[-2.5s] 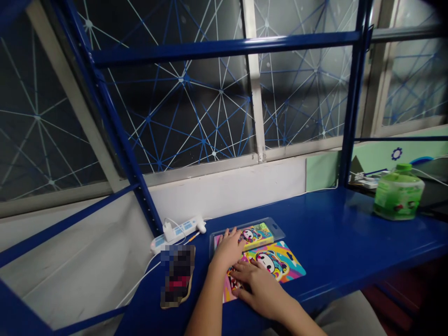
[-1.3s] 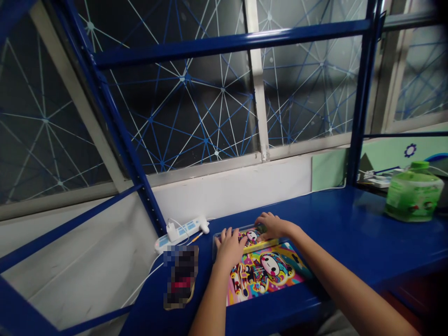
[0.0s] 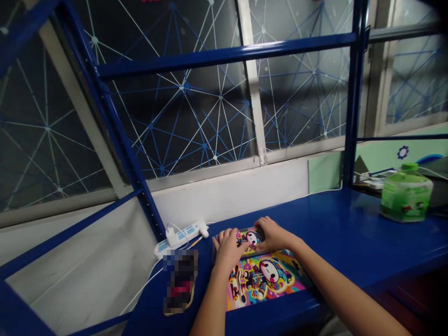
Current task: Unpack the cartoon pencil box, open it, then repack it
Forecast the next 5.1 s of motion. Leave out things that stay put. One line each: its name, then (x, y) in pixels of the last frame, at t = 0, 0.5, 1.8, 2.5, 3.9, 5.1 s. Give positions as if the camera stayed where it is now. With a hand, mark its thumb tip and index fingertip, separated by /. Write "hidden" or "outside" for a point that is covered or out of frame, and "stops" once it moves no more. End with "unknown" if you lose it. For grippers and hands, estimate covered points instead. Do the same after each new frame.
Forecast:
cartoon pencil box: (249, 242) (248, 241) (253, 271) (254, 266) (268, 280) (265, 274)
left hand: (247, 240)/(238, 230) (248, 241)/(238, 233) (241, 293)/(241, 275) (239, 284)/(239, 274) (243, 300)/(220, 258) (241, 286)/(231, 275)
right hand: (258, 252)/(255, 228) (257, 244)/(254, 229) (290, 281)/(277, 262) (285, 278)/(275, 267) (294, 249)/(291, 254) (291, 261)/(291, 251)

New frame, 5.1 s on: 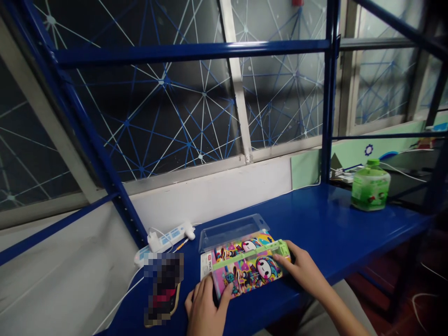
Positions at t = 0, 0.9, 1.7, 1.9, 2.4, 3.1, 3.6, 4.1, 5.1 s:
left hand: (227, 286)/(218, 276) (230, 296)/(210, 260) (228, 296)/(211, 261) (228, 295)/(211, 260) (229, 294)/(211, 260) (208, 294)/(219, 303) (216, 298)/(221, 279) (208, 281)/(211, 269) (214, 284)/(212, 269)
right hand: (275, 255)/(275, 246) (240, 263)/(245, 258) (246, 254)/(244, 256) (237, 255)/(240, 257) (239, 247)/(239, 253) (281, 254)/(276, 254) (289, 298)/(272, 246) (283, 264)/(276, 241) (275, 254)/(273, 251)

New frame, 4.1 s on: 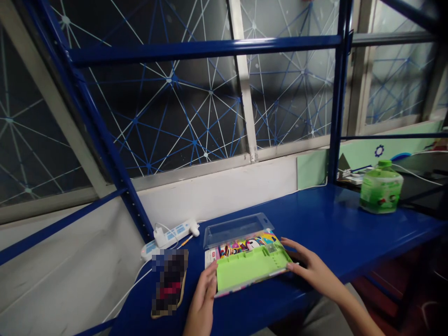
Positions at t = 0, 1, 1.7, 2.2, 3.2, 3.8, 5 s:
cartoon pencil box: (252, 269) (254, 266) (256, 269) (260, 280) (257, 272) (241, 231) (237, 232)
left hand: (212, 277)/(215, 265) (218, 280)/(216, 265) (227, 290)/(218, 270) (226, 294)/(224, 285) (230, 295)/(216, 265) (223, 242)/(212, 233) unknown
right hand: (288, 263)/(281, 241) (280, 253)/(277, 250) (289, 266)/(287, 242) (292, 274)/(291, 261) (290, 254)/(288, 246) (266, 233)/(266, 219) (254, 230)/(256, 219)

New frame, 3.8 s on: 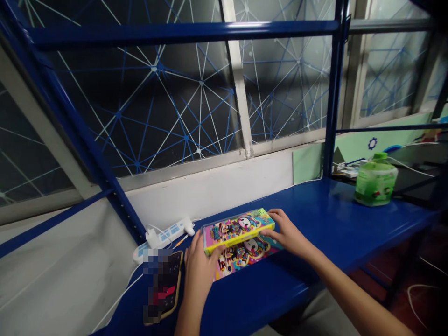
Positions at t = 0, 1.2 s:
right hand: (263, 231)/(263, 217) (251, 228)/(253, 216)

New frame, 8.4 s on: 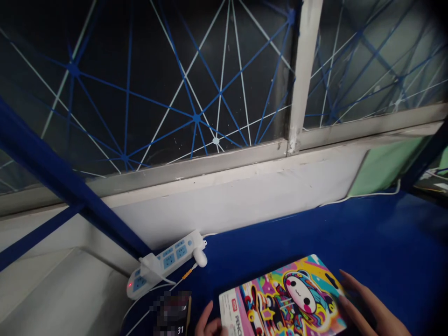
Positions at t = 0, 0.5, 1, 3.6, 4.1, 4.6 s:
cartoon printed backing card: hidden (289, 309) (296, 319) outside outside outside

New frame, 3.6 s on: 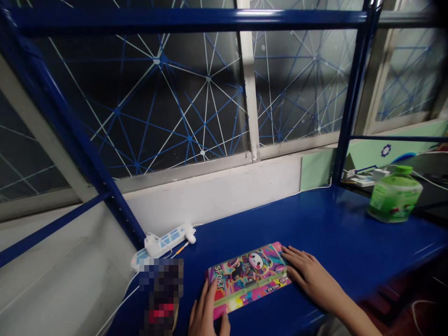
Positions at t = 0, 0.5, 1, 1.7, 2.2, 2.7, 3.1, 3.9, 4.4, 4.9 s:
cartoon pencil box: (247, 274) (248, 275) (247, 271) (247, 264) (248, 272) hidden hidden (241, 273) (242, 264) (244, 264)
cartoon printed backing card: (252, 293) (254, 293) (251, 287) (244, 248) (248, 262) (252, 262) (256, 268) (292, 251) (282, 249) (301, 246)
clear plastic blister tray: (249, 278) (250, 279) (249, 273) (247, 260) (248, 268) hidden hidden (241, 275) (241, 267) (244, 265)
left hand: (219, 309)/(217, 282) (220, 299)/(208, 277) (220, 282)/(210, 266) (208, 291)/(200, 282) (200, 286)/(196, 278) (202, 287)/(207, 277) (211, 288)/(209, 277) (207, 289)/(208, 282) (250, 269)/(241, 251) (262, 280)/(243, 248)
right hand: (287, 269)/(278, 254) (289, 280)/(283, 255) (278, 278)/(279, 254) (289, 280)/(290, 249) (292, 274)/(288, 258) (286, 281)/(283, 261) (288, 291)/(285, 294) (276, 274)/(268, 256) (266, 272)/(259, 254) (292, 258)/(278, 251)

